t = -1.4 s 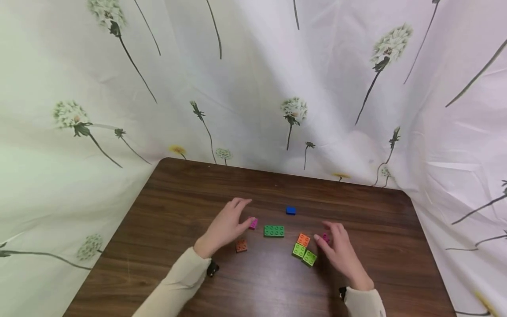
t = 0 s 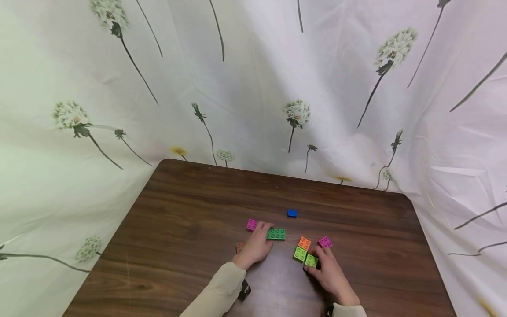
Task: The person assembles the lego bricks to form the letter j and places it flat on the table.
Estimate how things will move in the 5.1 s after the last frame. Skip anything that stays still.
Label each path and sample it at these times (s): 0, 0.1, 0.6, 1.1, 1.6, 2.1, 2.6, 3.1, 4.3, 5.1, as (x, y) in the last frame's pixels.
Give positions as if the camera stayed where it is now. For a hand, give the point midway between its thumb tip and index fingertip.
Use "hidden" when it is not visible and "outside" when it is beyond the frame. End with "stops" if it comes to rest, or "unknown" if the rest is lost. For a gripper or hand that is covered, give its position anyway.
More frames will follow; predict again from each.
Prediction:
lime green square lego brick: (311, 261) (311, 260) (315, 259) (312, 248) (296, 235) (287, 233) stops
right hand: (296, 261) (297, 261) (301, 259) (298, 244) (283, 233) (273, 232) (272, 233) (271, 232) stops

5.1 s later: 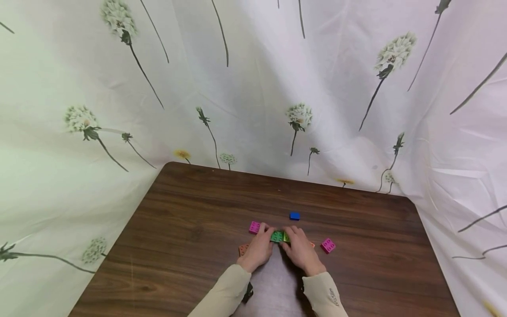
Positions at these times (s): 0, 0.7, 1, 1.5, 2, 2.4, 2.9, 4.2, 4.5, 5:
brown square lego brick: (242, 250) (246, 250) (247, 250) (254, 249) (263, 240) (266, 237) (269, 236) stops
left hand: (265, 235) (245, 240) (242, 250) (247, 249) (257, 241) (260, 238) stops

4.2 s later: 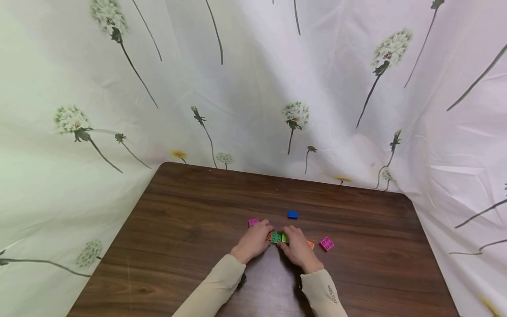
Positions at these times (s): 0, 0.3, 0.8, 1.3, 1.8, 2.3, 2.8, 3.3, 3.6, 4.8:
magenta square lego brick: (326, 244) (326, 244) (326, 244) (326, 244) (328, 244) (329, 244) (331, 241) (322, 235) (299, 233) (288, 234)
right hand: (268, 238) (268, 238) (268, 237) (281, 231) (316, 233) (317, 244) (319, 241) (309, 233) (286, 233) (274, 234)

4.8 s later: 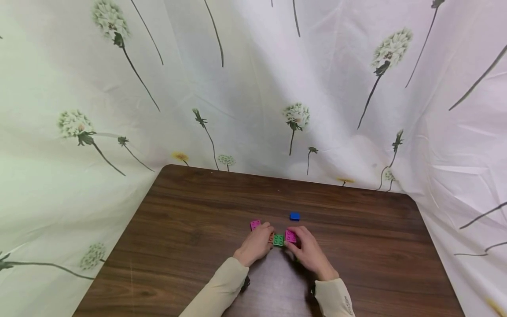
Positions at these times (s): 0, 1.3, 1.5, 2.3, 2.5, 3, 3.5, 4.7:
left hand: (263, 240) (263, 240) (263, 240) (263, 239) (263, 240) (263, 239) (263, 240) (246, 232)

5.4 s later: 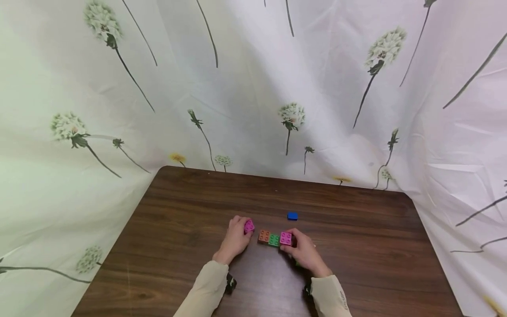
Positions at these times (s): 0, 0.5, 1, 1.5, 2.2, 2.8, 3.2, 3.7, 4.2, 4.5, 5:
magenta square lego brick: (249, 226) (274, 231) (286, 236) stops
left hand: (241, 226) (267, 231) (277, 236) (278, 237) (278, 238) (276, 239) (275, 239) (276, 237) (276, 238) (267, 237) (264, 236)
right hand: (272, 240) (272, 241) (273, 241) (273, 239) (273, 240) (273, 241) (274, 242) (273, 241) (273, 240) (271, 242) (287, 236)

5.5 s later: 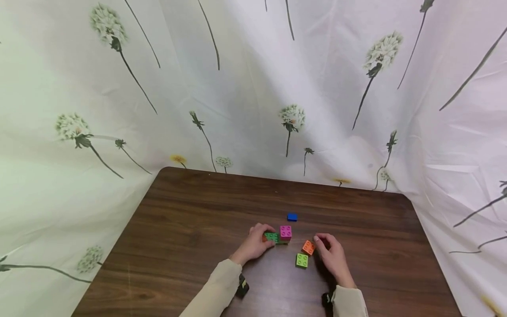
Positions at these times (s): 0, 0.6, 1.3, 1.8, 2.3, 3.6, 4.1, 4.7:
orange square lego brick: (308, 247) (309, 247) (309, 246) (309, 244) (303, 229) (290, 228) stops
right hand: (305, 236) (296, 246) (297, 245) (297, 245) (288, 229) (274, 229) stops

